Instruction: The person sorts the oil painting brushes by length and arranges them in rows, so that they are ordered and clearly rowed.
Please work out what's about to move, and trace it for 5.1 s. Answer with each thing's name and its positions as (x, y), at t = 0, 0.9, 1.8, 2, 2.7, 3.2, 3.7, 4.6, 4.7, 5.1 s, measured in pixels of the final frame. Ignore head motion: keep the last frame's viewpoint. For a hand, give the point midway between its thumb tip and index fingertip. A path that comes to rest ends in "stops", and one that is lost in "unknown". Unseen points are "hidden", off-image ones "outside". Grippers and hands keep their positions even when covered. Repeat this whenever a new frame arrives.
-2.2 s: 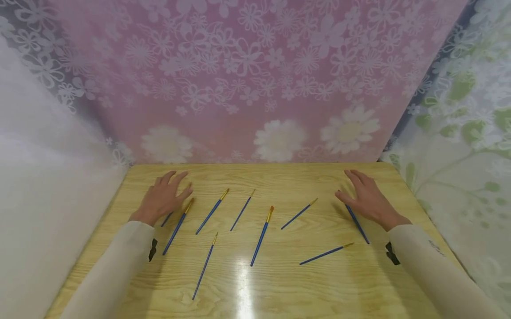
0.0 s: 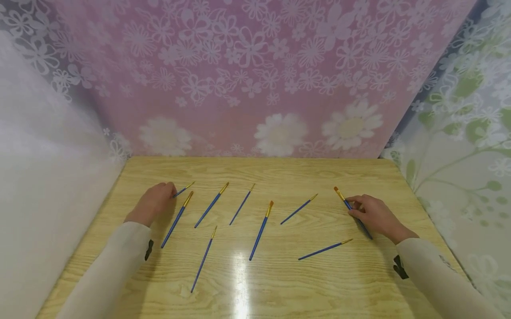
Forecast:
thin blue paintbrush: (175, 196) (183, 188) (221, 185) (233, 185) (261, 179) (264, 179) stops
left hand: (181, 197) (191, 188) (230, 186) (242, 185) (270, 178) (273, 178) (274, 183) (261, 184) (258, 185) (246, 189)

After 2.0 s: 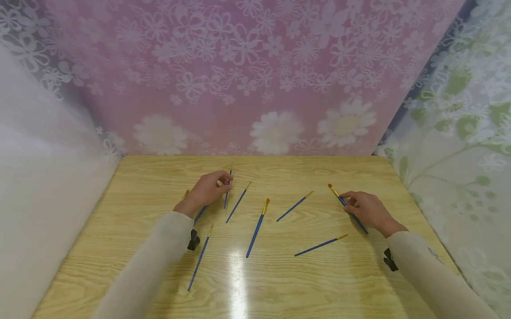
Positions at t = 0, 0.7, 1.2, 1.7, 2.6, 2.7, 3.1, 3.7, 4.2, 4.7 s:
thin blue paintbrush: (229, 183) (257, 177) (260, 178) stops
left hand: (238, 183) (266, 176) (269, 176) (270, 181) (257, 182) (254, 183) (242, 187) (230, 191) (238, 197) (246, 202)

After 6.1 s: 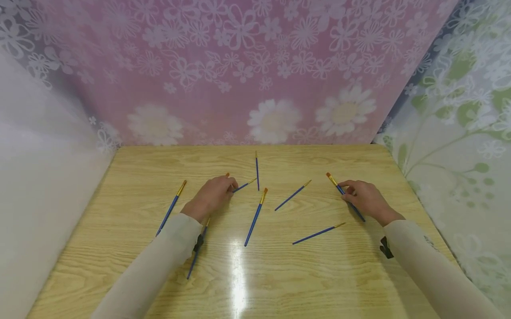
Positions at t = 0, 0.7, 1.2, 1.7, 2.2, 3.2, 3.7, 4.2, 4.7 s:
thin blue paintbrush: (236, 191) (231, 189) (238, 174) (243, 170) stops
left hand: (241, 191) (238, 190) (245, 176) (253, 170) (254, 170) (259, 170) (267, 175) (266, 174) (269, 190)

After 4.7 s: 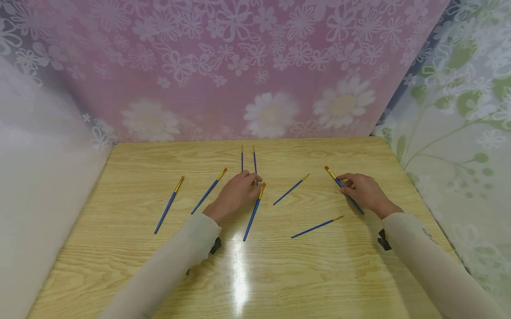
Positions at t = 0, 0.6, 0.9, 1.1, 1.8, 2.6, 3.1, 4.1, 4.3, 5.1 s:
wide flat blue paintbrush: (255, 212) (255, 211) (252, 212) (251, 212) (248, 211) (241, 213) (243, 220) stops
left hand: (267, 185) (268, 207) (266, 209) (263, 206) (257, 209) (252, 209) (254, 216) (254, 215) (255, 211) (277, 197)

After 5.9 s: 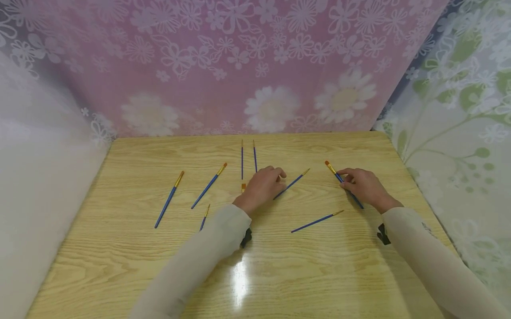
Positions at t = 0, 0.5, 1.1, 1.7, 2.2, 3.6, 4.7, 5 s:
thin blue paintbrush: (291, 184) (291, 184) (292, 182) (293, 184) (294, 185) (278, 171) (241, 155) (237, 155)
left hand: (291, 181) (296, 180) (298, 182) (296, 183) (297, 184) (286, 173) (250, 156) (245, 157)

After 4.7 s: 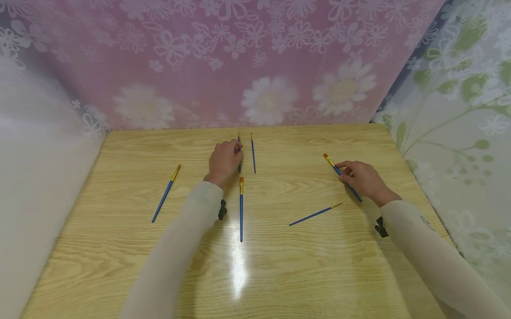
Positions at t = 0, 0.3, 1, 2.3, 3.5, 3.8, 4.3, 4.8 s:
medium flat blue paintbrush: hidden hidden hidden (205, 179) (202, 176) (206, 181) (223, 203) (230, 208)
left hand: (248, 150) (243, 151) (240, 152) (221, 161) (210, 176) (215, 180) (234, 198) (241, 203)

